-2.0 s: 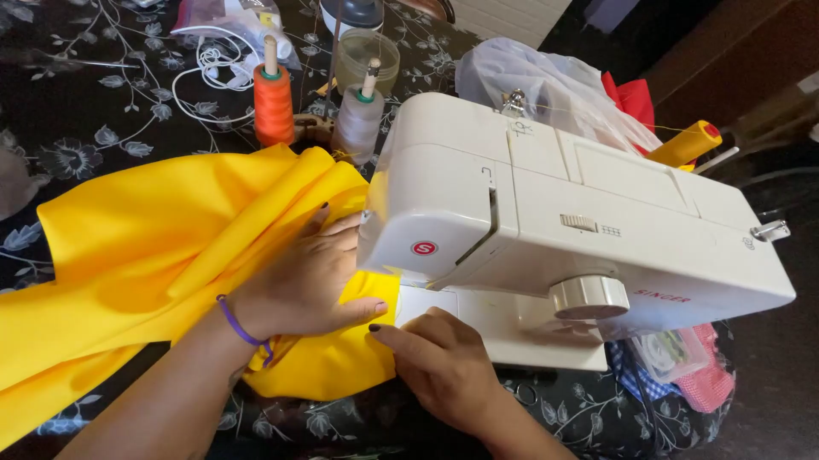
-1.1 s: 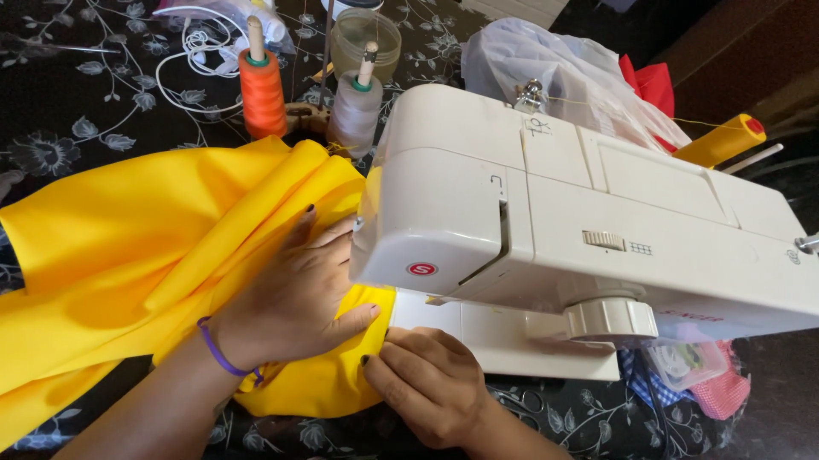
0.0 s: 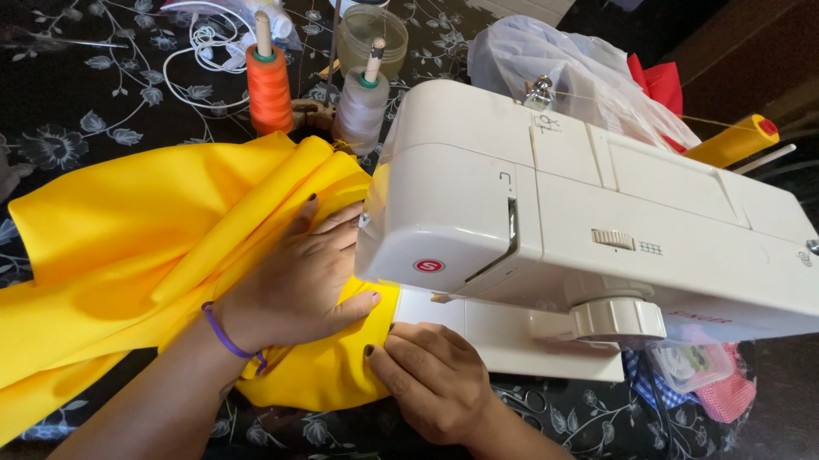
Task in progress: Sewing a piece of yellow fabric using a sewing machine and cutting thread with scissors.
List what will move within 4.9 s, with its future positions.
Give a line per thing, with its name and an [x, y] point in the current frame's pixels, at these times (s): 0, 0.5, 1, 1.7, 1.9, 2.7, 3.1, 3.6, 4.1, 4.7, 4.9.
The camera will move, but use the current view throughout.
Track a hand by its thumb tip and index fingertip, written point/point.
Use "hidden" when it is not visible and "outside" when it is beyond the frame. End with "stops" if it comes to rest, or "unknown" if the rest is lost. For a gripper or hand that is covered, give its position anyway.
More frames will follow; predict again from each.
left hand: [375, 296]/[343, 264] [372, 292]/[345, 260] [379, 300]/[366, 261] [384, 304]/[353, 294] [386, 303]/[354, 293] [381, 299]/[361, 250] [379, 296]/[361, 245] [376, 289]/[358, 246] [381, 297]/[355, 252] [385, 304]/[355, 290] [384, 300]/[356, 280]
right hand: [396, 379]/[373, 354] [394, 378]/[374, 350] [406, 379]/[380, 350] [410, 376]/[379, 350] [407, 375]/[379, 349] [401, 358]/[382, 342] [401, 356]/[381, 341] [398, 355]/[381, 341] [405, 359]/[385, 343] [400, 350]/[385, 335] [400, 347]/[388, 335]

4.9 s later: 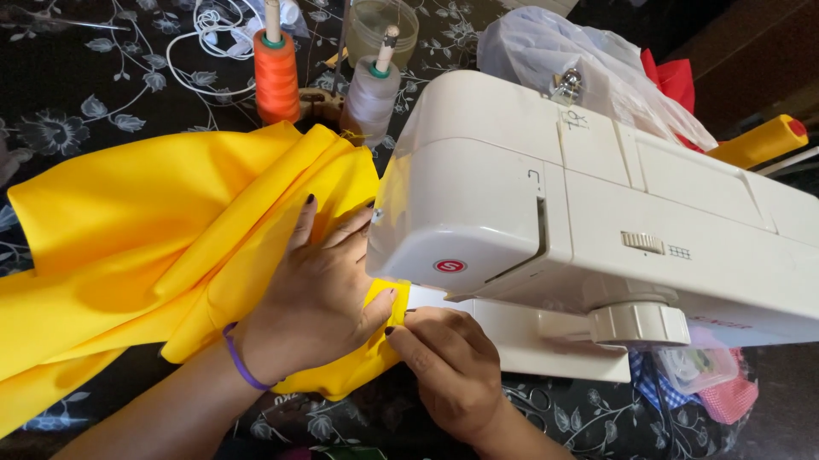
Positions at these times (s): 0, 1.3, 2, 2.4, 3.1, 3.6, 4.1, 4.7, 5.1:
metal scissors: [525, 399] [525, 399] [525, 399] [525, 399] [525, 399] [525, 399] [525, 399] [500, 417] [494, 427]
left hand: [392, 297]/[363, 275] [391, 289]/[369, 252] [387, 288]/[373, 239] [386, 284]/[370, 243] [363, 265]/[370, 234] [354, 251]/[361, 236] [359, 231]/[359, 225] [366, 220]/[339, 237] [353, 209]/[357, 196]
right hand: [410, 347]/[397, 333] [418, 329]/[397, 320] [416, 328]/[395, 314] [415, 324]/[396, 316] [413, 323]/[400, 317] [530, 393]/[521, 379] [531, 426]/[522, 395] [531, 431]/[516, 389] [523, 453]/[502, 396]

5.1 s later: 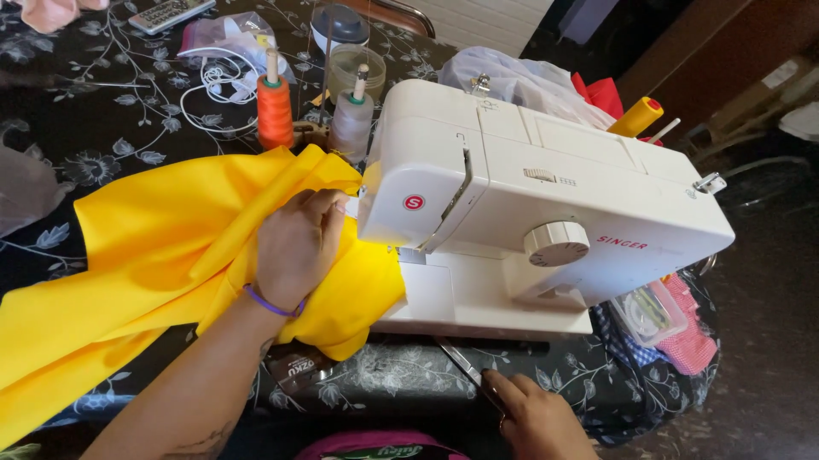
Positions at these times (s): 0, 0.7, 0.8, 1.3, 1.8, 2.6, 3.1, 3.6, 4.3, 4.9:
yellow fabric: [218, 256] [206, 256] [206, 255] [203, 256] [203, 257] [200, 258] [200, 258] [200, 258] [213, 256] [223, 248]
metal scissors: [473, 374] [466, 396] [437, 381] [392, 328] [396, 331] [362, 304] [358, 340] [479, 371] [502, 364] [502, 364]
left hand: [340, 205]/[343, 197] [357, 247]/[351, 252] [359, 247]/[353, 247] [352, 235]/[336, 245] [346, 227]/[344, 232] [330, 207]/[333, 213] [285, 168]/[287, 171] [351, 220]/[342, 184] [336, 182]/[353, 193] [359, 253]/[352, 207]
right hand: [513, 422]/[488, 373] [480, 455]/[466, 431] [476, 450]/[431, 419] [388, 368]/[384, 361] [408, 374]/[389, 369] [369, 337]/[353, 343] [362, 412]/[362, 386] [506, 410]/[492, 369] [419, 339]/[426, 297] [387, 327]/[388, 290]

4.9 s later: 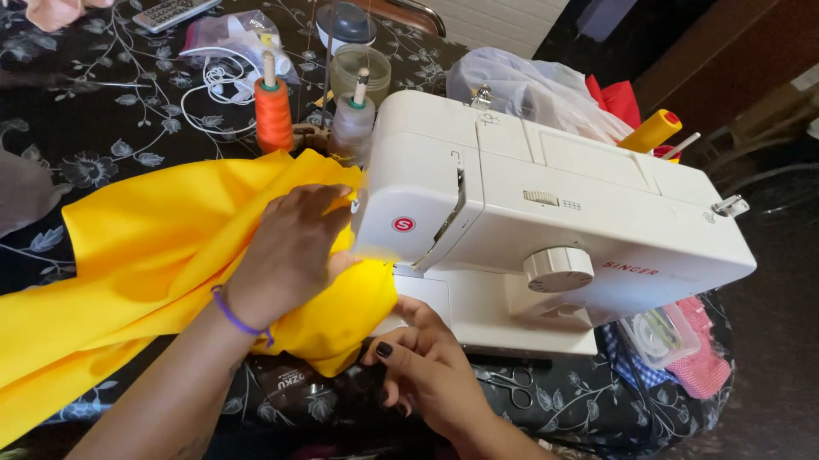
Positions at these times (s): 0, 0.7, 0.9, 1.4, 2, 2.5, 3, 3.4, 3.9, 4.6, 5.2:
yellow fabric: [211, 258] [191, 285] [187, 296] [191, 301] [208, 281] [209, 267] [222, 254] stops
left hand: [356, 263]/[349, 215] [299, 369]/[311, 368] [240, 351]/[250, 354] [239, 427]/[273, 417] [383, 328]/[388, 321] [384, 284]/[363, 278] [380, 281]/[366, 265] [381, 285]/[351, 280] [382, 285]/[350, 282] [375, 272]/[362, 225] [360, 271]/[350, 245]
right hand: [380, 344]/[385, 302] [377, 376]/[352, 338] [402, 395]/[396, 397] [341, 396]/[350, 390] [379, 375]/[367, 362] [380, 365]/[400, 387] [393, 360]/[406, 372] [386, 365]/[397, 373] [383, 362]/[398, 375] [375, 360]/[396, 373] [373, 357]/[396, 372]

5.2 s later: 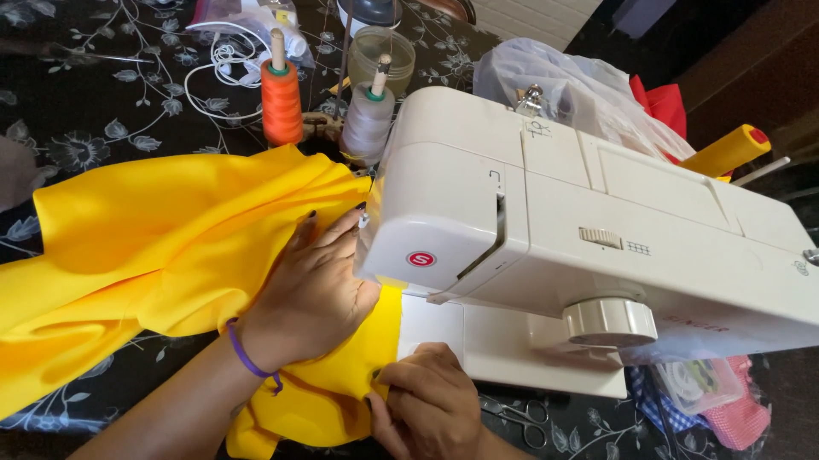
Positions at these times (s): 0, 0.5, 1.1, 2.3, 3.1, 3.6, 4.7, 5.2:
left hand: [363, 283]/[355, 252] [361, 284]/[356, 244] [361, 302]/[365, 289] [359, 284]/[361, 253] [364, 282]/[363, 237] [354, 287]/[347, 303] [365, 281]/[368, 238] [363, 282]/[364, 229]
right hand: [370, 393]/[396, 410] [368, 390]/[391, 402] [361, 392]/[391, 396] [366, 385]/[395, 390] [368, 379]/[394, 382] [373, 379]/[392, 379] [376, 374]/[394, 380] [376, 372]/[393, 379]

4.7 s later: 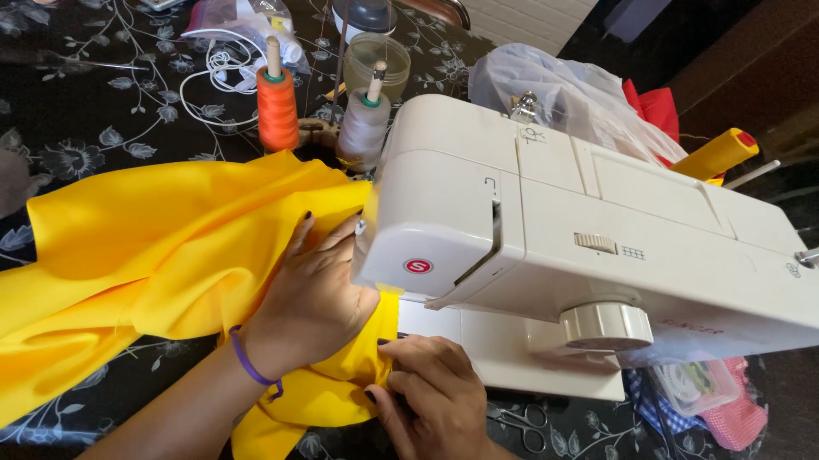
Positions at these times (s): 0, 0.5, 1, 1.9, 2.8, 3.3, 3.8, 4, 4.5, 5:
yellow fabric: [200, 271] [200, 269] [201, 265] [203, 266] [201, 271] [202, 270] [199, 276] [201, 284] [191, 312] [192, 306]
left hand: [362, 289]/[364, 246] [360, 291]/[360, 237] [353, 295]/[347, 289] [361, 289]/[362, 246] [358, 288]/[352, 269] [354, 288]/[351, 277] [352, 284]/[346, 282] [354, 281]/[348, 281] [373, 387]/[365, 365] [381, 385]/[361, 378]
right hand: [374, 384]/[391, 390] [373, 383]/[391, 389] [375, 381]/[392, 384] [380, 376]/[391, 380] [382, 373]/[393, 377] [385, 364]/[397, 375] [387, 362]/[399, 370] [393, 364]/[402, 370] [409, 388]/[388, 373] [405, 390]/[384, 372]

